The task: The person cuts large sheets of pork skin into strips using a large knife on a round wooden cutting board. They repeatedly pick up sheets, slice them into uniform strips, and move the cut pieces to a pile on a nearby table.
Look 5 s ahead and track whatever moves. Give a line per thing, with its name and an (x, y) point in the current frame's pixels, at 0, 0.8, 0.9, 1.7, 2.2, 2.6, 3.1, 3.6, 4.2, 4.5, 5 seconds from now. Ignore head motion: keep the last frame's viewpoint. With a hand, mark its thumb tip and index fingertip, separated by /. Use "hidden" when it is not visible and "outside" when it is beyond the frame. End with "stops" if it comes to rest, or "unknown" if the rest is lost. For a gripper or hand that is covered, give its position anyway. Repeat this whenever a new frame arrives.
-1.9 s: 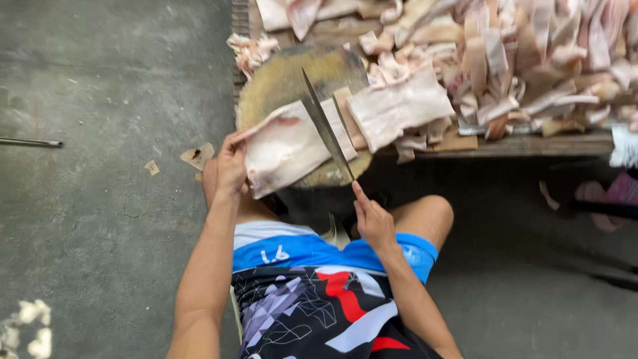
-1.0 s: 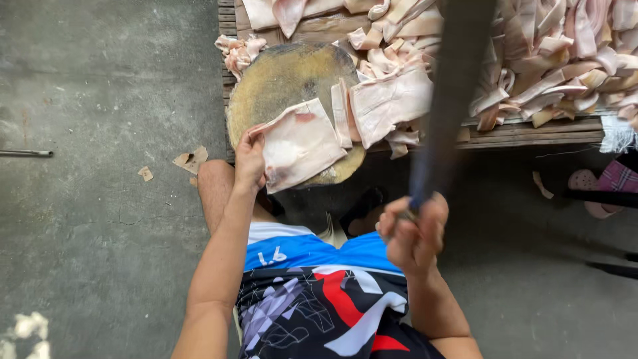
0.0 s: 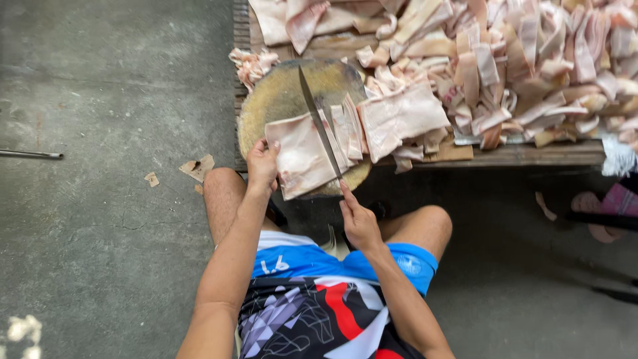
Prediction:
large knife: (326, 142) (347, 143) (360, 128) (392, 88) (339, 137) (312, 138) (501, 87) (345, 138) (338, 100) (311, 146) (383, 90)
pork skin piece with red spots: (302, 155) (277, 142) (282, 141) (298, 141) (292, 150) (297, 145) (295, 138) (291, 146) (299, 149) (296, 149) (292, 151)
bunch of pork skin strips: (348, 129) (355, 130) (348, 120) (351, 115) (353, 121) (353, 114) (353, 114) (357, 115) (337, 119) stops
left hand: (276, 140)/(277, 137) (258, 140)/(255, 137) (269, 151)/(260, 145) (263, 149)/(263, 141) (268, 149)/(268, 146) (269, 149)/(267, 147) (265, 145)/(265, 143) (278, 136)/(274, 134) (284, 166)/(286, 168) stops
right hand: (342, 200)/(343, 177) (362, 196)/(368, 173) (364, 192)/(371, 168) (380, 226)/(391, 199) (355, 197)/(362, 173) (335, 206)/(337, 181) (373, 228)/(373, 212) (354, 198)/(364, 171) (364, 220)/(374, 189) (337, 213)/(336, 190) (358, 225)/(373, 207)

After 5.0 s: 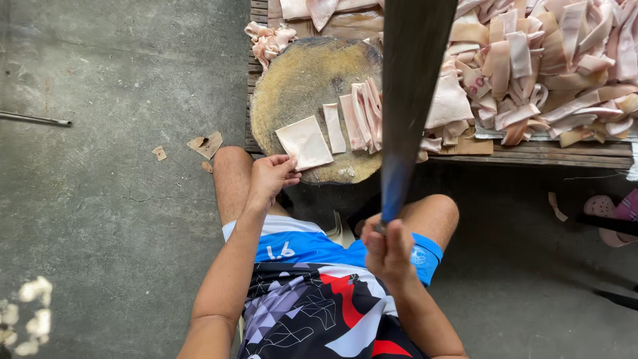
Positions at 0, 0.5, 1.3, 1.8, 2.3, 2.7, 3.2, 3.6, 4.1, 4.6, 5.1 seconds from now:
large knife: (409, 90) (330, 113) (368, 134) (467, 149) (442, 136) (452, 144) (458, 156) (463, 153) (482, 191) (370, 113) (397, 68)
rectangular pork skin piece: (445, 104) (445, 104) (445, 104) (445, 104) (445, 104) (445, 104) (445, 104) (432, 110) (360, 137) (314, 140) (314, 139)
bunch of pork skin strips: (361, 118) (361, 118) (348, 133) (420, 121) (417, 113) (451, 87) (581, 6) hidden hidden hidden hidden
left hand: (294, 160)/(296, 162) (298, 156)/(299, 159) (319, 135)/(321, 124) (346, 162)/(389, 118) (339, 145)/(378, 131) (346, 126)/(352, 113) (492, 49)/(467, 10) (390, 125)/(386, 109) (311, 144)/(316, 124) (271, 149)/(271, 141) (261, 142)/(265, 134)
right hand: (369, 229)/(387, 212) (352, 204)/(358, 174) (365, 213)/(381, 183) (424, 211)/(429, 187) (413, 202)/(415, 179) (430, 213)/(423, 185) (429, 204)/(424, 187) (439, 202)/(437, 195) (458, 226)/(454, 214) (379, 193)/(390, 166) (401, 203)/(422, 169)

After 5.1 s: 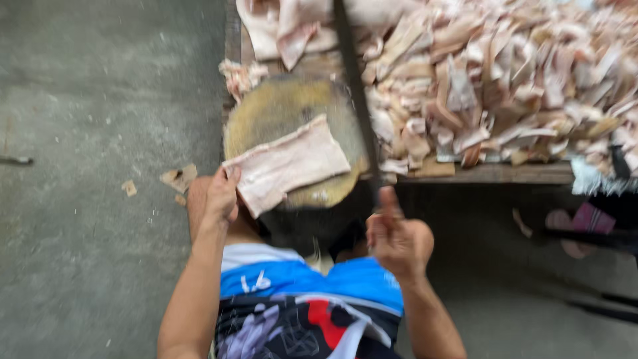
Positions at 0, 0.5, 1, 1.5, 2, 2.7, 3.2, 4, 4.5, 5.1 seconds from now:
large knife: (359, 100) (338, 152) (390, 118) (340, 149) (374, 124) (351, 136) (347, 118) (343, 138) (420, 129) (353, 145)
bunch of pork skin strips: hidden hidden hidden hidden (344, 144) (358, 141) (358, 139) (358, 139) (358, 139) (367, 145)
left hand: (238, 169)/(241, 161) (238, 162)/(242, 156) (237, 164)/(241, 157) (244, 164)/(247, 156) (246, 165)/(248, 157) (252, 161)/(254, 153) (255, 161)/(257, 151) (267, 158)/(268, 150) stops
right hand: (371, 222)/(387, 189) (356, 214)/(361, 189) (376, 235)/(395, 213) (353, 221)/(358, 197) (374, 241)/(379, 210) (355, 212)/(364, 186) (362, 232)/(371, 203) (350, 216)/(359, 192) (391, 251)/(394, 228) (353, 216)/(362, 192)

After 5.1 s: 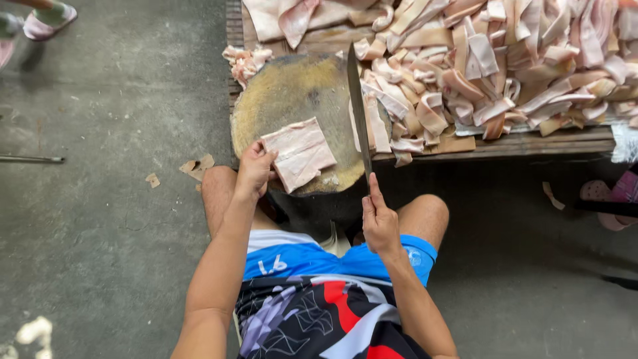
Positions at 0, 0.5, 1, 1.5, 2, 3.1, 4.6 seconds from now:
large knife: (361, 125) (326, 108) (324, 148) (303, 140) (374, 115) (420, 78) (450, 148)
rectangular pork skin piece: (298, 154) (302, 145) (295, 159) (297, 149) (301, 150) (299, 137) hidden
bunch of pork skin strips: (372, 124) (349, 119) (349, 119) (349, 119) (349, 119) (349, 119) (370, 110)
left hand: (275, 147)/(273, 139) (276, 149)/(273, 139) (275, 149)/(273, 139) (277, 145)/(275, 144) (277, 146)/(273, 147) (275, 154)/(275, 153) (306, 174)/(354, 138)
right hand: (364, 199)/(371, 173) (354, 210)/(358, 182) (346, 205)/(346, 183) (330, 204)/(329, 180) (358, 226)/(345, 209) (378, 226)/(387, 206) (421, 208)/(415, 204)

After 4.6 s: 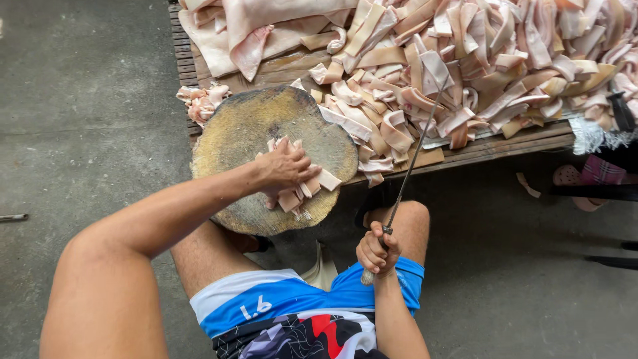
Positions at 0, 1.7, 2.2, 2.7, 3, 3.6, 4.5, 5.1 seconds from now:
large knife: (409, 175) (431, 132) (469, 155) (479, 176) (418, 174) (390, 159) (344, 166) (374, 94)
long pork skin sheet: (274, 18) (339, 55) (352, 83) (367, 112) (310, 171) (291, 161) (293, 165) (302, 154)
left hand: (272, 212)/(317, 168) (320, 36)/(333, 28) unknown
right hand: (388, 237)/(380, 235) (402, 201)/(396, 199) (428, 222)/(424, 218) (438, 233)/(435, 229) (395, 234)/(388, 229) (371, 223)/(367, 218) (348, 220)/(349, 222) (375, 149)/(380, 150)

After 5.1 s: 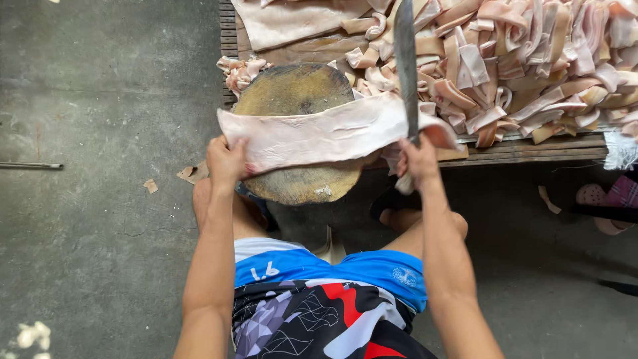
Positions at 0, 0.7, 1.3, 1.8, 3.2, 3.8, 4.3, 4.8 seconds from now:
large knife: (409, 85) (351, 135) (349, 133) (334, 135) (337, 135) (331, 152) (317, 141) (374, 133)
long pork skin sheet: (329, 135) (335, 141) (328, 133) (302, 145) (294, 148) (289, 157) (289, 154) (293, 152)
left hand: (244, 140)/(240, 141) (256, 156)/(257, 158) (243, 158)/(247, 157) (247, 147)/(248, 143) (246, 151)/(246, 144) (249, 154)/(250, 146) (261, 154)/(262, 147) (261, 153)/(259, 141)
right hand: (401, 139)/(405, 141) (357, 202)/(367, 176) (362, 206)/(367, 184) (349, 204)/(354, 179) (353, 206)/(357, 180) (350, 210)/(350, 188) (338, 208)/(339, 185) (357, 220)/(362, 196)

